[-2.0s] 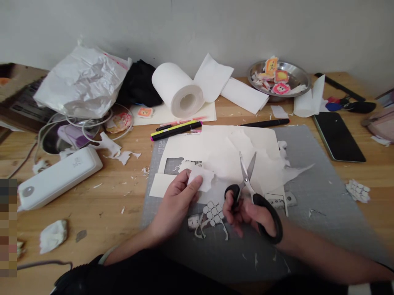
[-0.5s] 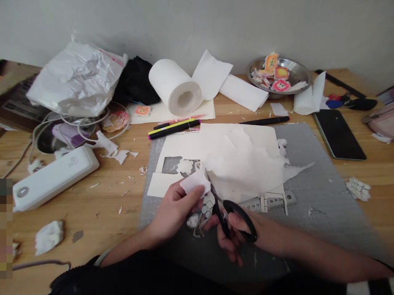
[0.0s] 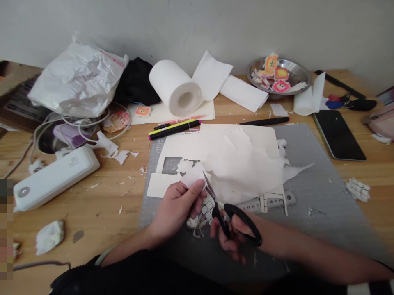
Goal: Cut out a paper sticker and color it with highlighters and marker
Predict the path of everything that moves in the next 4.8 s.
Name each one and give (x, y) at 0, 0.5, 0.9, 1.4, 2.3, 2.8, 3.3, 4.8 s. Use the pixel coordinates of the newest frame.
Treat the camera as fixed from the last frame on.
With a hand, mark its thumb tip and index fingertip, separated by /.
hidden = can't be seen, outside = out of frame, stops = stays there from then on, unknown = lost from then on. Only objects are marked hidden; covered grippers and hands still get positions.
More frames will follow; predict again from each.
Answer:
left hand: (206, 180)/(205, 200) (208, 183)/(206, 201) (208, 182)/(204, 202) (209, 185)/(207, 199) (208, 186)/(207, 199) (210, 189)/(208, 201) (209, 187)/(207, 204) (204, 184)/(204, 207)
right hand: (229, 214)/(217, 239) (219, 216)/(229, 238) (232, 216)/(240, 244) (218, 217)/(230, 238) (226, 222)/(232, 242) (217, 225)/(228, 240) (235, 225)/(235, 247) (217, 227)/(229, 241)

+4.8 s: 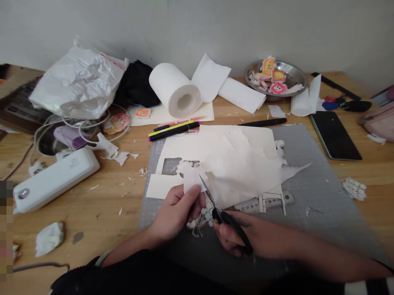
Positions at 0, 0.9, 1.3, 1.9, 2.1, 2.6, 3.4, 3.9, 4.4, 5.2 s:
small white tissue piece: (193, 179) (193, 181) (195, 182) (198, 182) (198, 183) (198, 181) (200, 183) (200, 184) (201, 184) (196, 180)
left hand: (203, 184)/(203, 207) (204, 187)/(206, 209) (209, 190)/(208, 212) (209, 190)/(209, 213) (210, 190)/(210, 212) (211, 191)/(208, 213) (210, 193)/(207, 215) (213, 194)/(207, 216) (213, 196)/(205, 219) (199, 180)/(189, 201)
right hand: (216, 226)/(228, 240) (220, 217)/(231, 241) (220, 223)/(227, 239) (230, 220)/(236, 247) (218, 226)/(225, 239) (230, 223)/(232, 246) (227, 223)/(231, 249) (222, 234)/(229, 246) (218, 252)/(227, 245) (213, 230)/(224, 244)

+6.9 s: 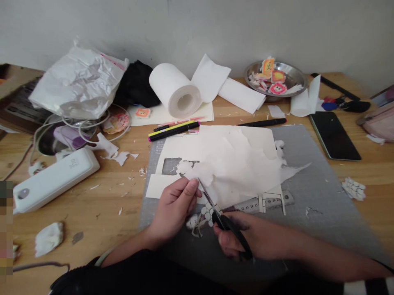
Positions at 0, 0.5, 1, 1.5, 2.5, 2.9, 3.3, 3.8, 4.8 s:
left hand: (199, 179)/(196, 197) (203, 193)/(198, 209) (206, 190)/(206, 204) (205, 191)/(205, 212) (204, 188)/(205, 213) (213, 194)/(210, 218) (207, 189)/(205, 210) (212, 193)/(208, 213) (211, 193)/(209, 217)
right hand: (214, 234)/(224, 243) (229, 214)/(229, 245) (222, 224)/(227, 240) (218, 224)/(225, 242) (229, 219)/(230, 248) (215, 232)/(226, 244) (221, 227)/(227, 244) (220, 239)/(225, 247) (209, 245)/(225, 241)

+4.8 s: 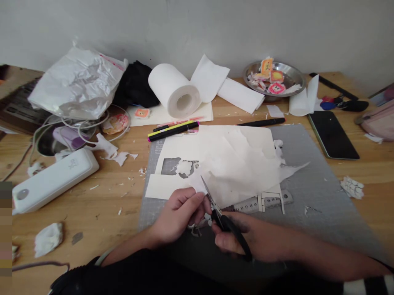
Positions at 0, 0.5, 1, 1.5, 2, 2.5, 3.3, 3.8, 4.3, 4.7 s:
left hand: (210, 192)/(209, 216) (205, 193)/(206, 213) (205, 194)/(203, 213) (208, 190)/(205, 210) (201, 187)/(204, 209) (203, 189)/(201, 206) (205, 191)/(201, 207) (203, 187)/(199, 206) (203, 191)/(201, 208) (198, 184)/(198, 208)
right hand: (208, 243)/(224, 240) (223, 231)/(228, 244) (209, 232)/(224, 241) (224, 228)/(227, 247) (212, 233)/(224, 245) (223, 224)/(227, 249) (215, 227)/(224, 243) (230, 232)/(228, 249) (211, 248)/(223, 243) (213, 255)/(221, 245)

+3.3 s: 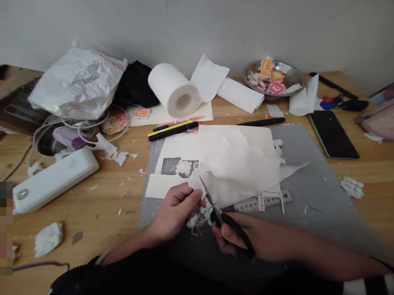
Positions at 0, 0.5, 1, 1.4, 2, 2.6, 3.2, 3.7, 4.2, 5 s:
left hand: (205, 190)/(201, 206) (203, 186)/(199, 206) (203, 190)/(201, 208) (198, 183)/(197, 208) (194, 181)/(199, 206) (199, 187)/(200, 204) (202, 190)/(204, 209) (208, 195)/(206, 215) (203, 192)/(205, 213) (205, 189)/(202, 209)
right hand: (214, 227)/(224, 243) (230, 232)/(228, 249) (211, 248)/(223, 242) (212, 255)/(220, 245) (208, 241)/(224, 241) (225, 226)/(229, 245) (223, 213)/(226, 245) (216, 223)/(223, 240) (232, 215)/(232, 250) (220, 220)/(228, 247)

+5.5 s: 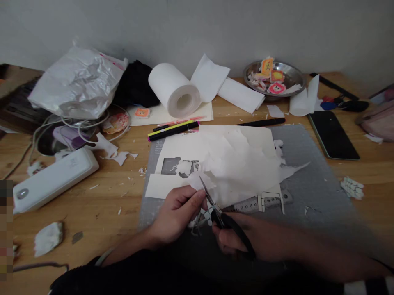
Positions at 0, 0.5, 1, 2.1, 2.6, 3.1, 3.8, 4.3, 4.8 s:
black-handled scissors: (216, 211) (220, 212) (216, 212) (217, 210) (230, 207) (232, 159) (228, 158) stops
small white tissue piece: (197, 182) (195, 183) (194, 184) (193, 181) (194, 180) (196, 181) (208, 188) (216, 194) (217, 192)
paper cutout with hexagon pattern: (206, 214) (206, 214) (206, 214) (206, 214) (206, 214) (206, 214) (222, 208) (222, 208) (223, 196)
left hand: (208, 192)/(204, 211) (205, 191)/(205, 209) (203, 194)/(203, 211) (204, 185)/(205, 206) (203, 184)/(203, 207) (201, 182)/(204, 187) (212, 192)/(197, 181) (222, 204)/(213, 181) (227, 206)/(219, 180)
right hand: (209, 239)/(225, 244) (229, 228)/(231, 248) (212, 236)/(225, 244) (212, 229)/(222, 242) (226, 240)/(234, 236) (237, 175)/(243, 159) (222, 216)/(219, 199) (219, 204)/(224, 203) (218, 195)/(230, 198)

